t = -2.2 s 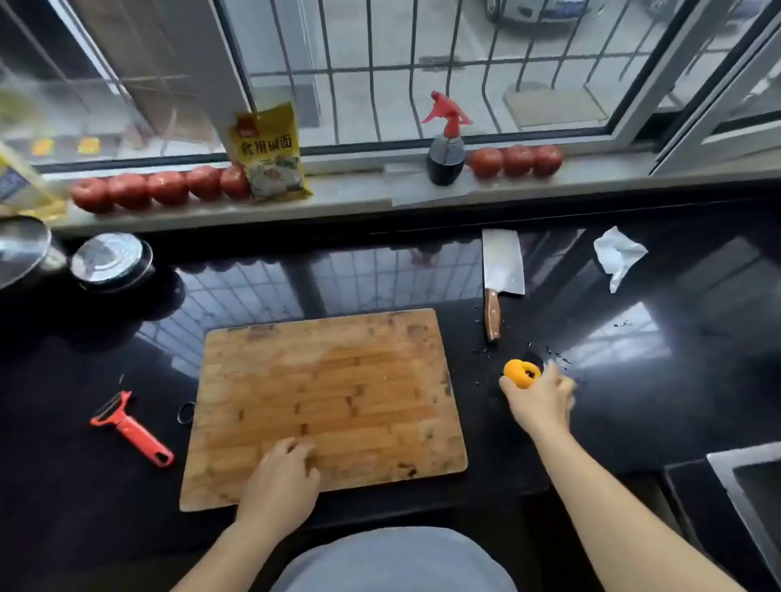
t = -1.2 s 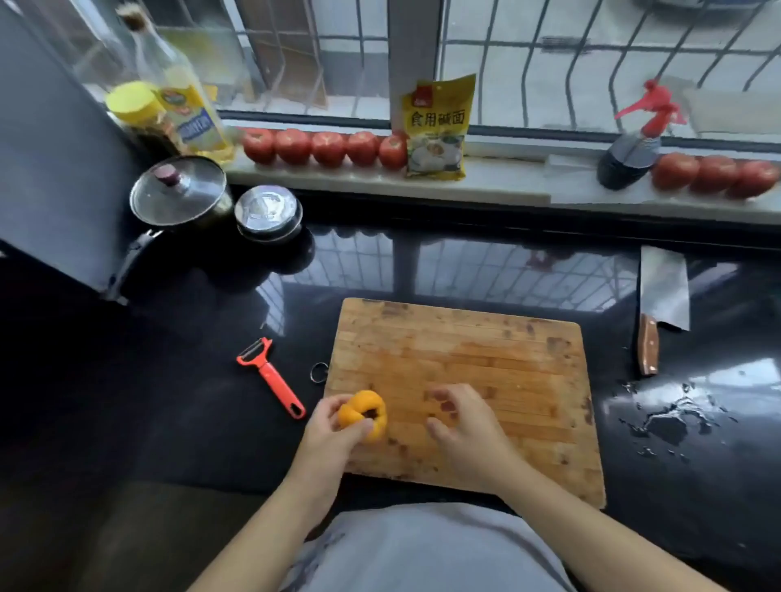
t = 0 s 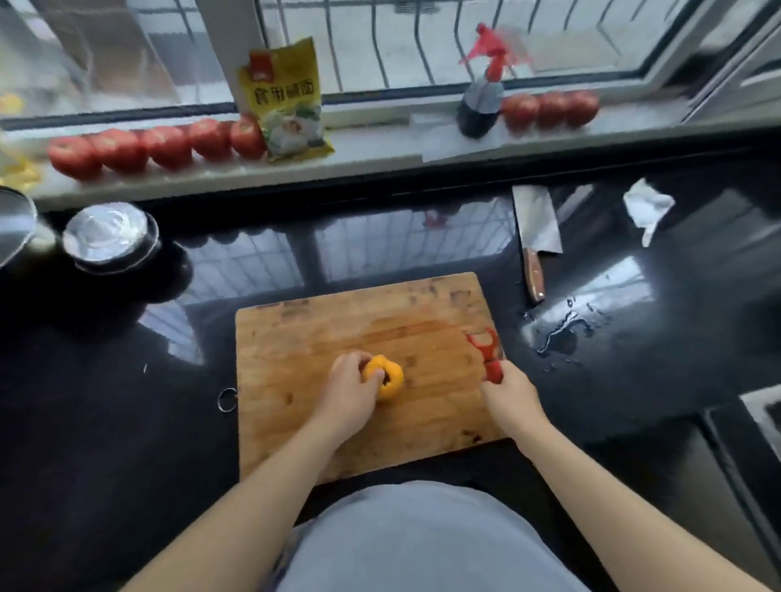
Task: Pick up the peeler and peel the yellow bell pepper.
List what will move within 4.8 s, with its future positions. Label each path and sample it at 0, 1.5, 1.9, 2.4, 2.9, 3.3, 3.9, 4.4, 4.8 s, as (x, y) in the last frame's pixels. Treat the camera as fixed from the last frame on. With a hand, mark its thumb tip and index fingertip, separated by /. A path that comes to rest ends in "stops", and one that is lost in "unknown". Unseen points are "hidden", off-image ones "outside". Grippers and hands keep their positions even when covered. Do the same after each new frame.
yellow bell pepper: (384, 377) (400, 395) (386, 398) (372, 386) (361, 376) (363, 378) (359, 385) (359, 377) (363, 378)
red vegetable peeler: (491, 360) (459, 372) (447, 364) (433, 351) (474, 319) (423, 345) (415, 343) (461, 317) (419, 349)
left hand: (379, 363)/(375, 357) (424, 425)/(404, 364) (410, 426)/(391, 365) (395, 408)/(377, 352) (359, 388)/(359, 348) (359, 373)/(372, 353) (346, 354)/(370, 358) (343, 344)/(366, 356) (338, 334)/(372, 356)
right hand: (488, 382)/(477, 380) (438, 377)/(467, 371) (417, 370)/(437, 375) (403, 352)/(424, 361) (440, 318)/(454, 335) (396, 344)/(413, 356) (389, 339)/(406, 350) (423, 313)/(440, 326) (390, 348)/(411, 356)

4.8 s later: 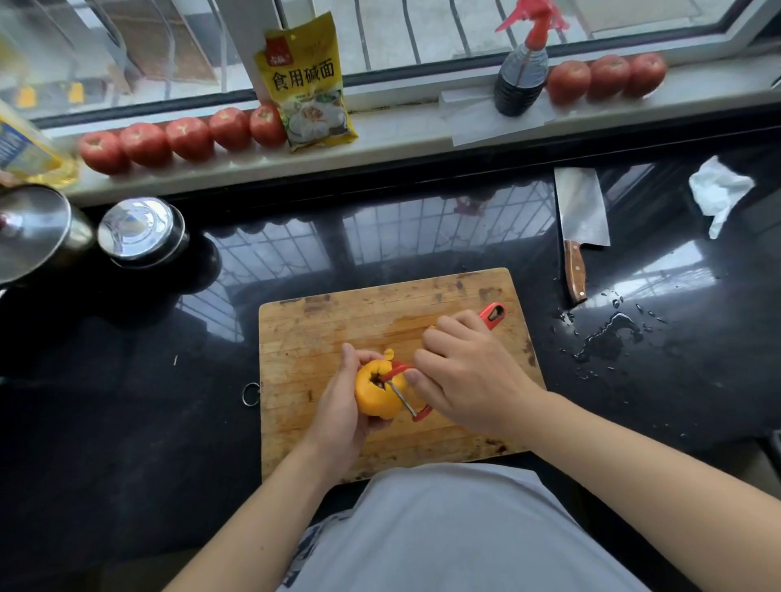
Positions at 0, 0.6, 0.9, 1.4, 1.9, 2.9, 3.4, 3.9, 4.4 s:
yellow bell pepper: (379, 388) (375, 395) (378, 393) (381, 390) (395, 410) (385, 395) (384, 374) (391, 377) (391, 372)
red vegetable peeler: (439, 360) (437, 348) (489, 328) (448, 357) (453, 336) (451, 358) (482, 340) (481, 345) (457, 353)
left hand: (353, 341)/(390, 364) (342, 336)/(394, 372) (358, 345)/(380, 375) (365, 342)/(401, 385) (381, 351)/(417, 395) (381, 352)/(396, 383) (371, 345)/(391, 359) (389, 363)/(397, 369) (388, 363)/(400, 368)
right hand: (408, 359)/(432, 367) (405, 347)/(428, 354) (444, 324)/(466, 338) (414, 354)/(437, 364) (416, 347)/(441, 348) (417, 348)/(440, 364) (445, 320)/(464, 350) (443, 329)/(461, 357) (425, 343)/(444, 359)

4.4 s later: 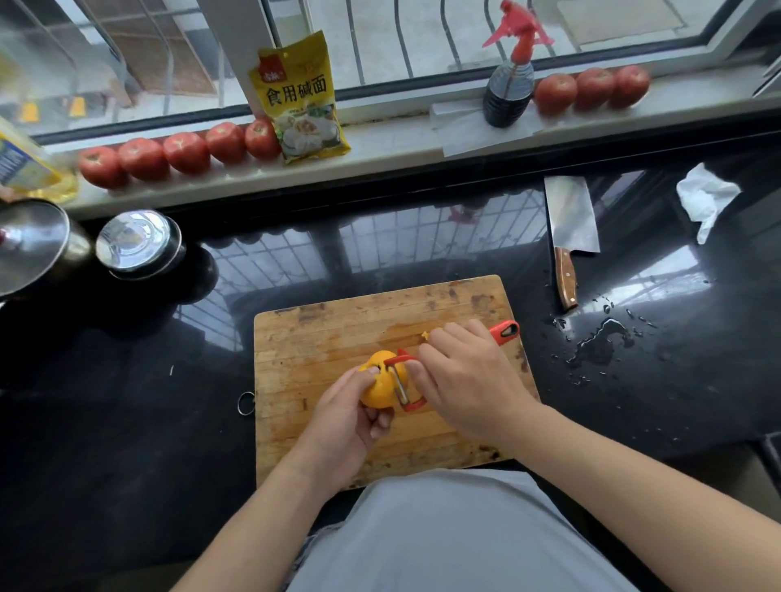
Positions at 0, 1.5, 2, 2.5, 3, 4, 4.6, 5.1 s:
yellow bell pepper: (382, 380) (368, 381) (364, 381) (383, 384) (392, 388) (373, 389) stops
red vegetable peeler: (447, 360) (469, 373) (479, 372) (439, 371) (448, 362) (444, 361) (456, 350) (512, 338)
left hand: (379, 371)/(392, 375) (362, 368)/(382, 378) (361, 371)/(385, 384) (375, 369)/(395, 385) (386, 372)/(399, 388) (373, 382)/(401, 397) (374, 378)/(392, 400) (380, 381)/(401, 399)
right hand: (414, 351)/(434, 366) (430, 361)/(440, 374) (442, 352)/(443, 365) (396, 361)/(423, 373) (412, 353)/(437, 365) (408, 355)/(431, 368) (413, 345)/(436, 357) (468, 333)/(477, 341)

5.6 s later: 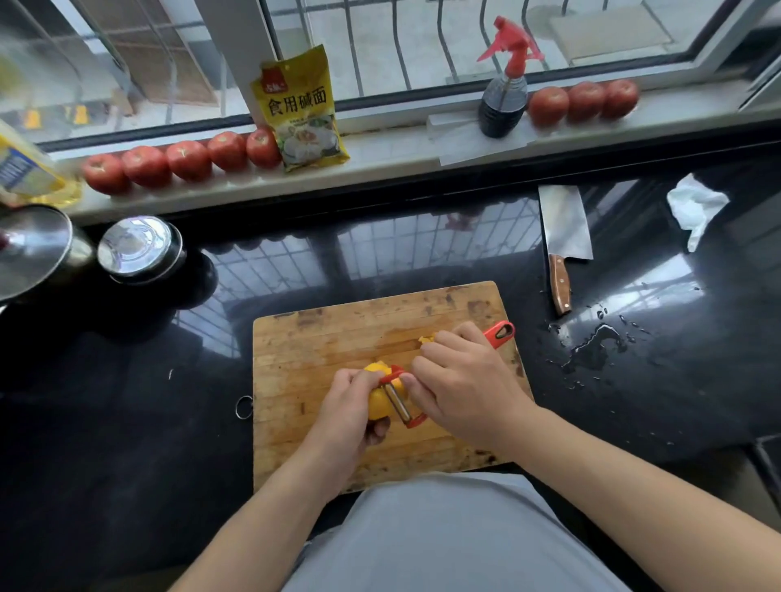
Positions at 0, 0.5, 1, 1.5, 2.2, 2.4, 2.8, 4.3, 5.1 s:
red vegetable peeler: (444, 370) (501, 338) (450, 362) (503, 346) (478, 351) (498, 345) (459, 353) (468, 349) (449, 360)
left hand: (378, 371)/(382, 381) (373, 378)/(388, 388) (382, 377)/(381, 386) (362, 373)/(389, 394) (371, 376)/(390, 391) (367, 371)/(396, 388) (365, 380)/(383, 401) (387, 371)/(401, 398) (389, 383)/(401, 376)
right hand: (405, 361)/(430, 377) (455, 328)/(468, 342) (414, 352)/(435, 367) (454, 329)/(467, 348) (434, 341)/(455, 361) (454, 329)/(468, 349) (425, 332)/(442, 357) (427, 340)/(448, 358) (410, 353)/(433, 367)

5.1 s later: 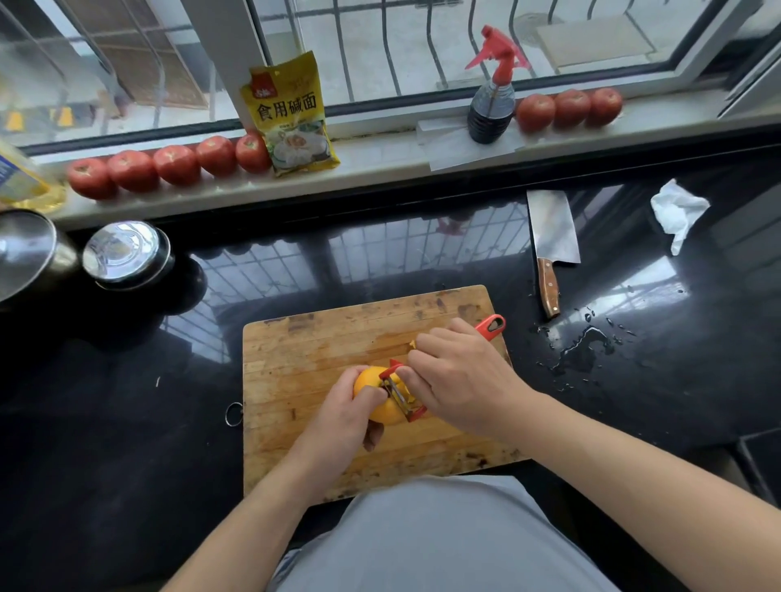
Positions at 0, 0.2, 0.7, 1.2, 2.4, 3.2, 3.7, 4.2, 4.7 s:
red vegetable peeler: (439, 365) (440, 367) (479, 352) (452, 367) (441, 364) (480, 368) (434, 356) (465, 340) (441, 357)
left hand: (380, 388)/(392, 381) (380, 393)/(395, 386) (377, 385)/(385, 373) (369, 375)/(390, 387) (362, 375)/(384, 380) (372, 381)/(374, 365) (375, 378)/(395, 393) (375, 374)/(385, 380) (377, 377)/(382, 383)
right hand: (401, 358)/(424, 372) (402, 363)/(427, 373) (441, 335)/(458, 357) (411, 355)/(434, 370) (392, 377)/(396, 377) (451, 369)/(443, 363) (414, 355)/(408, 359) (445, 341)/(438, 335) (422, 357)/(417, 357)

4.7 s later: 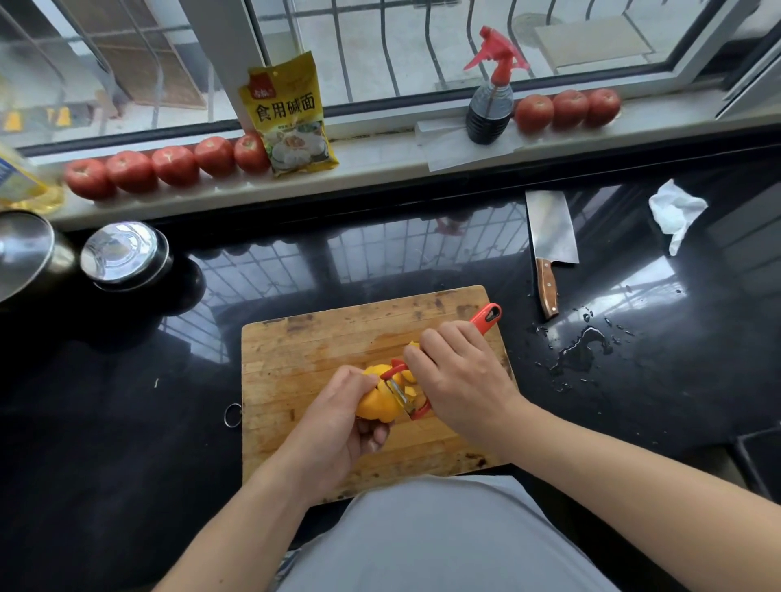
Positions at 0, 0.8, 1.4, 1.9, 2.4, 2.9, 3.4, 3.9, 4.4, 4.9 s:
yellow bell pepper: (381, 393) (385, 396) (380, 397) (378, 405) (375, 394) (376, 393) (375, 398) (363, 388) (368, 377) (369, 382)
red vegetable peeler: (439, 358) (447, 353) (470, 346) (465, 348) (448, 363) (488, 350) (443, 366) (497, 342) (455, 361) (444, 362)
left hand: (376, 378)/(381, 384) (385, 384)/(401, 380) (377, 394)/(391, 394) (377, 398)/(395, 402) (376, 388)/(390, 377) (372, 392)/(393, 374) (390, 401)/(396, 366) (366, 373)/(372, 362) (353, 360)/(379, 368) (367, 369)/(373, 363)
right hand: (421, 358)/(415, 358) (429, 358)/(412, 342) (451, 348)/(437, 334) (453, 354)/(440, 346) (422, 364)/(416, 349) (465, 351)/(454, 343) (418, 372)/(409, 354) (474, 351)/(462, 337) (437, 369)/(425, 361) (423, 358)/(418, 361)

